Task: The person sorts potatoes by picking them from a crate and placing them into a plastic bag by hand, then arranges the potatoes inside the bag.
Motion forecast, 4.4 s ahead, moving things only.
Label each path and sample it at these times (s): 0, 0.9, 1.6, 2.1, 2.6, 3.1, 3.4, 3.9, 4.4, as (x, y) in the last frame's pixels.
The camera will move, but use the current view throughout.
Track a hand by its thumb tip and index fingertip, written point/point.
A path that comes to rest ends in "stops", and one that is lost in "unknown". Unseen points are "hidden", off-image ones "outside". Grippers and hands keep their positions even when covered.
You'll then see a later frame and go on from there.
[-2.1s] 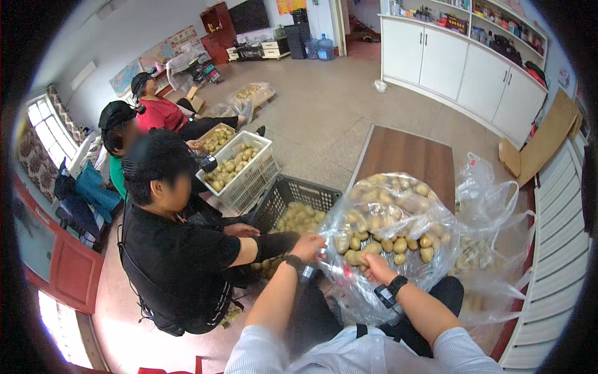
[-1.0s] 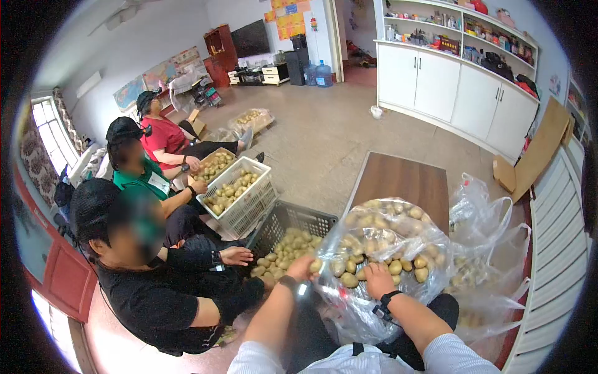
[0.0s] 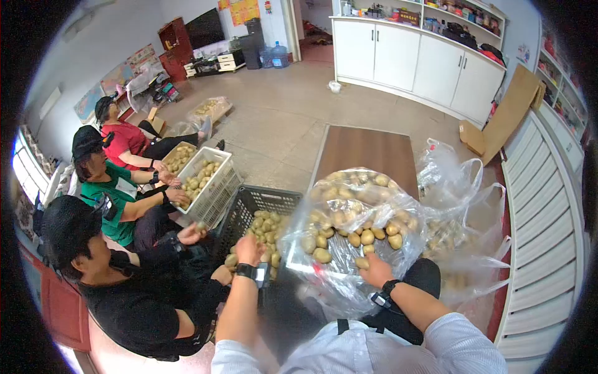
oblong yellow potato: (363, 263) (383, 282) (381, 284) (378, 284) (377, 284) (378, 286) (376, 285) stops
left hand: (254, 236)/(257, 239) (248, 261)/(281, 191) (294, 252)/(308, 200) (303, 254)/(312, 207) (311, 258)/(316, 214) (323, 246)/(324, 208) (321, 247)/(319, 210) (324, 249)/(316, 213) (320, 251)/(311, 225)
right hand: (363, 270)/(369, 260) (373, 290)/(373, 286) (370, 292)/(372, 287) (368, 292)/(369, 287) (369, 293)/(371, 288) (367, 293)/(371, 287) (367, 293)/(369, 289) (366, 296)/(368, 291) (368, 291)/(369, 287)

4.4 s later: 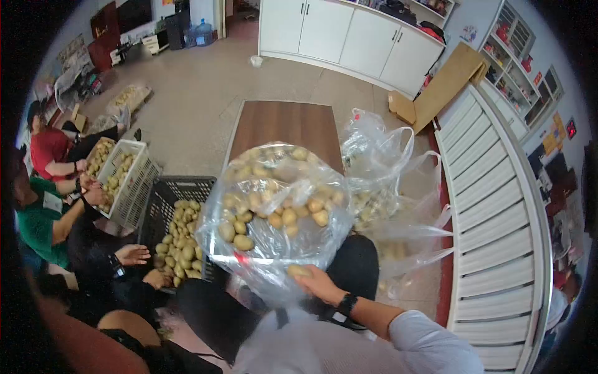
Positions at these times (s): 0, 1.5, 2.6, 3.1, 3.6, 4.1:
oblong yellow potato: (298, 271) (205, 240) hidden hidden hidden hidden
small yellow potato: (291, 229) (291, 229) hidden hidden (281, 240) (226, 242)
left hand: (149, 290)/(114, 260) (194, 230)/(204, 230) (183, 255)/(182, 256) (188, 248)/(185, 246) (184, 229)/(188, 231) (217, 230)/(224, 236)
right hand: (297, 278)/(298, 273) (260, 255)/(259, 250) (285, 231)/(282, 216) (291, 241)/(283, 225) (276, 233)/(275, 227) (223, 247)/(222, 246)

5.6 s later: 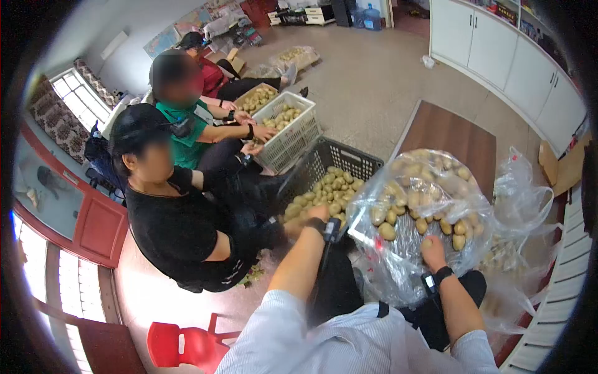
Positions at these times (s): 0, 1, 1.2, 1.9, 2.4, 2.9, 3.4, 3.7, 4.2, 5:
yellow potato: (427, 243) (347, 210) (335, 210) hidden hidden hidden hidden hidden hidden hidden
long yellow potato: hidden hidden hidden hidden hidden hidden hidden (427, 236) (427, 236) (401, 248)
left hand: (329, 215)/(325, 212) (351, 201)/(353, 201) (334, 205)/(334, 202) (329, 213)/(327, 214) (323, 220)/(322, 221) (321, 218)/(322, 219) (314, 214)/(310, 213) (314, 217)/(310, 215) (331, 200)/(331, 200) (381, 225)/(380, 225)
right hand: (422, 247)/(427, 239) (425, 236)/(431, 230) (441, 237)/(449, 228) (454, 225)/(468, 216) (457, 216)/(467, 216) (445, 225)/(459, 218) (424, 244)/(431, 231) (416, 253)/(427, 232) (420, 261)/(426, 250) (405, 242)/(402, 249)

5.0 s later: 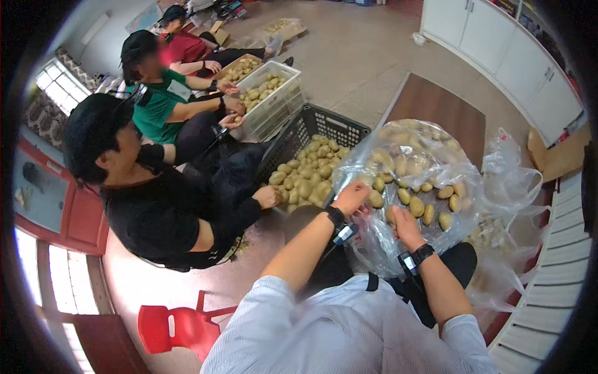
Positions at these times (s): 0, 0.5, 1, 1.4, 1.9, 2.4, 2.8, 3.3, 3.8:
long yellow potato: (391, 215) (374, 200) (329, 170) hidden hidden hidden hidden hidden hidden
large oval yellow potato: (417, 206) (417, 206) (416, 206) (416, 205) (415, 211) (413, 214) (399, 207) (368, 198) (354, 184)
left hand: (371, 190)/(369, 191) (370, 192)/(372, 194) (328, 167)/(329, 165) (318, 183)/(305, 181) (313, 188)/(305, 186) (323, 174)/(320, 173) (341, 165)/(342, 169) (358, 172)/(358, 179) (356, 172)/(358, 176)
right hand: (395, 208)/(392, 216) (386, 212)/(384, 210) (414, 217)/(420, 203) (415, 217)/(418, 202) (413, 221)/(419, 209) (414, 220)/(419, 207) (404, 206)/(400, 206) (379, 192)/(370, 199) (379, 204)/(381, 197)

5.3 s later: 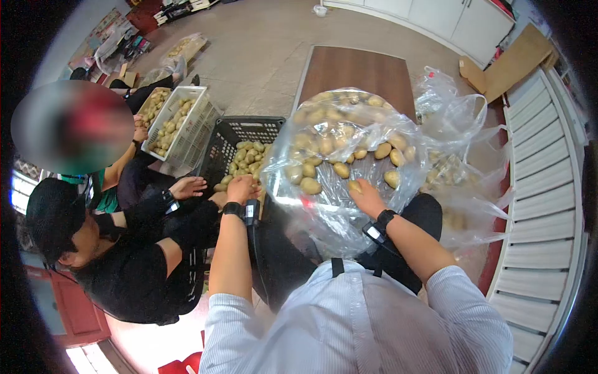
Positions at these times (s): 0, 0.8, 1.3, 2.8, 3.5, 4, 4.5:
oval yellow potato: (355, 188) (293, 191) (263, 177) hidden hidden hidden hidden
plump yellow potato: (311, 186) (311, 186) (311, 186) (311, 186) (265, 177) hidden hidden
left hand: (250, 179)/(251, 180) (289, 178)/(294, 181) (256, 169)/(262, 170) (272, 169)/(276, 170) (259, 169)/(264, 171) (237, 193)/(237, 196) (267, 170)/(261, 172)
right hand: (352, 191)/(357, 182) (296, 186)/(297, 192) (372, 173)/(376, 167) (317, 186)/(316, 177) (303, 186)/(308, 191) (325, 232)/(332, 214) (343, 217)/(342, 210)

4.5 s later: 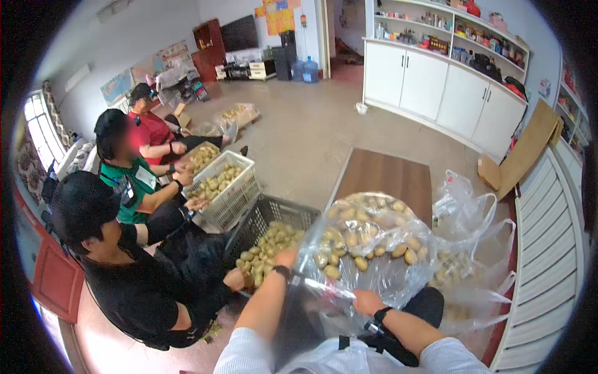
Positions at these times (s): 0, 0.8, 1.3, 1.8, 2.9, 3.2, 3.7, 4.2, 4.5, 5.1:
left hand: (297, 252)/(290, 252) (325, 266)/(314, 267) (321, 280)/(317, 277) (325, 277)/(320, 275) (311, 280)/(306, 279) (295, 273)/(292, 274) (301, 246)/(304, 244) (303, 229)/(307, 232) (326, 265)/(329, 261) (303, 255)/(300, 254)
right hand: (356, 302)/(356, 297) (353, 311)/(360, 298) (357, 311)/(364, 309) (352, 313)/(358, 314) (352, 307)/(361, 306) (359, 286)/(363, 285) (365, 298)/(367, 294) (362, 297)/(364, 295) (356, 257)/(357, 249) (353, 228)/(361, 225)

